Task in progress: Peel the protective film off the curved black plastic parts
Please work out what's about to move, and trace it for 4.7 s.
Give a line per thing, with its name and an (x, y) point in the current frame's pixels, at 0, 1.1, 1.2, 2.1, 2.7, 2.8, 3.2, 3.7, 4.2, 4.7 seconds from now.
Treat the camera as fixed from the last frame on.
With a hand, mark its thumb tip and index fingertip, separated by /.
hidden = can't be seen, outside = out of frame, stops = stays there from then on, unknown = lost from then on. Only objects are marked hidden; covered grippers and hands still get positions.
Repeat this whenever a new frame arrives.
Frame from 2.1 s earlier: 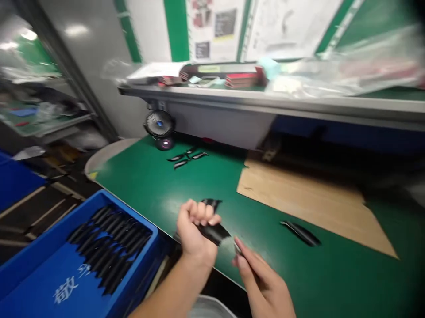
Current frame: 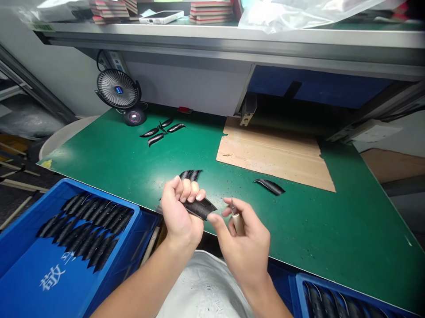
silver utility knife: (237, 221) (240, 224) (247, 223) (283, 210) (236, 210) (230, 214) (218, 216) (217, 218) (239, 223) (262, 228)
curved black plastic part: (199, 208) (206, 201) (212, 202) (258, 198) stops
curved black plastic part: (270, 186) (270, 186) (270, 186) (270, 186) (205, 194) (200, 195) (196, 204) (194, 210) (196, 205) (194, 200)
left hand: (181, 178)/(177, 200) (185, 174)/(190, 190) (197, 179)/(198, 191) (226, 200)/(220, 197) (198, 162)/(199, 177) (181, 163)/(185, 184) (166, 170)/(175, 199) (165, 180)/(174, 208) (175, 174)/(176, 197) (174, 173)/(177, 196)
right hand: (212, 213)/(221, 202) (216, 211)/(219, 204) (221, 209)/(226, 204) (280, 201)/(279, 197) (238, 214)/(227, 200) (236, 216)/(225, 198) (214, 218)/(205, 199) (216, 221)/(202, 220) (227, 226)/(220, 207) (247, 212)/(238, 216)

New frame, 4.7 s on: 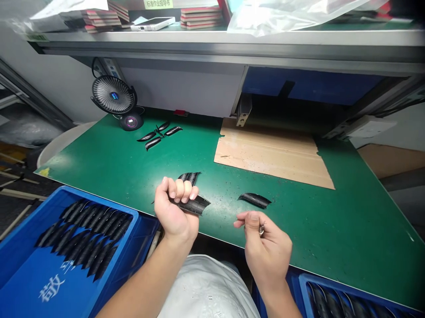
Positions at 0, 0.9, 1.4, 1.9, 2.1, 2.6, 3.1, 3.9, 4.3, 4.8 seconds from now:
silver utility knife: (261, 230) (273, 215) (236, 220) stops
curved black plastic part: (191, 204) (252, 203) (248, 203) stops
curved black plastic part: (185, 178) (185, 178) (179, 177) (173, 234) (161, 236) (160, 221) (168, 212) (147, 205) (155, 207) (163, 203)
left hand: (169, 178)/(172, 202) (190, 200)/(189, 198) (194, 190)/(190, 185) (176, 225)/(175, 235) (167, 224)/(166, 231) (144, 186)/(147, 186) (142, 189)/(145, 189) stops
right hand: (243, 215)/(235, 218) (259, 212)/(265, 206) (223, 212)/(223, 198) (193, 238)/(186, 224) (187, 239)/(180, 225) (180, 224)/(171, 212) (183, 223)/(187, 210) (180, 225)/(169, 212) (175, 218)/(175, 207) (179, 217)/(183, 204)

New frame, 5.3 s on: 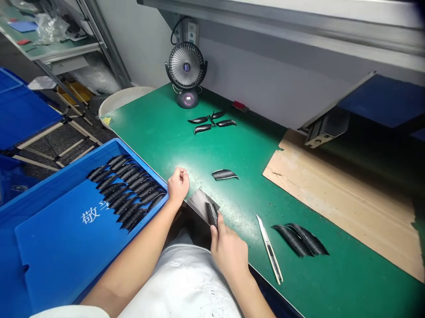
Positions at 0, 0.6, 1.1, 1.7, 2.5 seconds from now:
curved black plastic part: (211, 214) (209, 207) (213, 204) (212, 215) (205, 192)
right hand: (212, 213)/(216, 201) (215, 214)/(210, 209) (215, 211)/(218, 197) (213, 217)/(215, 203) (215, 208)/(215, 197)

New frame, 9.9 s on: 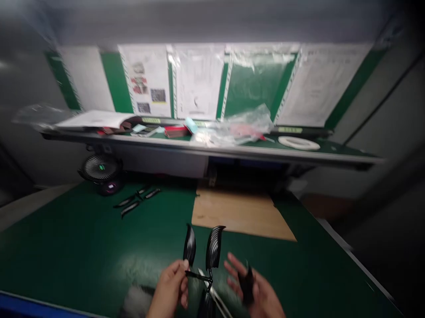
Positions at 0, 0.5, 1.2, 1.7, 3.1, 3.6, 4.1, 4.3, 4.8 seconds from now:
silver utility knife: (216, 296) (216, 296) (216, 296) (216, 296) (216, 296) (216, 296) (216, 296) (216, 296) (210, 288)
curved black plastic part: (190, 246) (205, 260) (188, 253) (190, 254) hidden hidden (133, 316) (135, 291) (155, 274)
curved black plastic part: (207, 306) outside outside outside hidden hidden (194, 250) (207, 249) (208, 255)
curved black plastic part: (214, 247) (229, 293) (259, 264) (256, 269) stops
curved black plastic part: (246, 284) (248, 284) (281, 269) (274, 266) stops
black plastic sprue: (201, 277) (212, 308) (207, 286) (203, 285) hidden (59, 245) hidden hidden hidden
left hand: (191, 262)/(189, 281) (201, 280)/(196, 299) (195, 281)/(195, 284) (192, 281)/(192, 278) unknown
right hand: (254, 272)/(236, 259) (253, 291)/(248, 285) (262, 267)/(260, 263) (213, 311)/(194, 317) unknown

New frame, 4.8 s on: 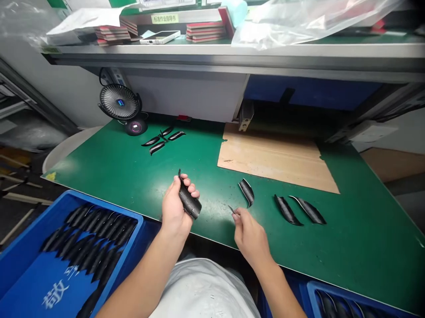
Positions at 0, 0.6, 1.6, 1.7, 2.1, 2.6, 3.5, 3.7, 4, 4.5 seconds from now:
silver utility knife: (236, 216) (225, 238) (239, 237) (243, 237) (223, 217) (263, 217) (222, 235) (221, 238) (222, 236) (242, 243)
curved black plastic part: (189, 200) (190, 206) (190, 203) (189, 203) (198, 202) (199, 194) (201, 185) stops
curved black plastic part: (246, 192) (246, 192) (246, 192) (246, 192) (246, 192) (244, 194) (196, 205) stops
left hand: (180, 176)/(184, 175) (176, 176)/(185, 186) (172, 177)/(184, 186) (173, 178)/(181, 183) (189, 178)/(193, 180) (202, 175)/(200, 172) (186, 171)/(195, 182) (183, 172)/(195, 186) (182, 175)/(196, 190) (180, 176)/(194, 189)
right hand: (238, 217)/(234, 214) (217, 229)/(206, 230) (217, 221)/(212, 223) (218, 225)/(213, 220) (205, 213)/(204, 216) (258, 206)/(254, 203) (219, 235)/(209, 233) (219, 233)/(214, 250) (218, 230)/(218, 249) (222, 228)/(214, 231)

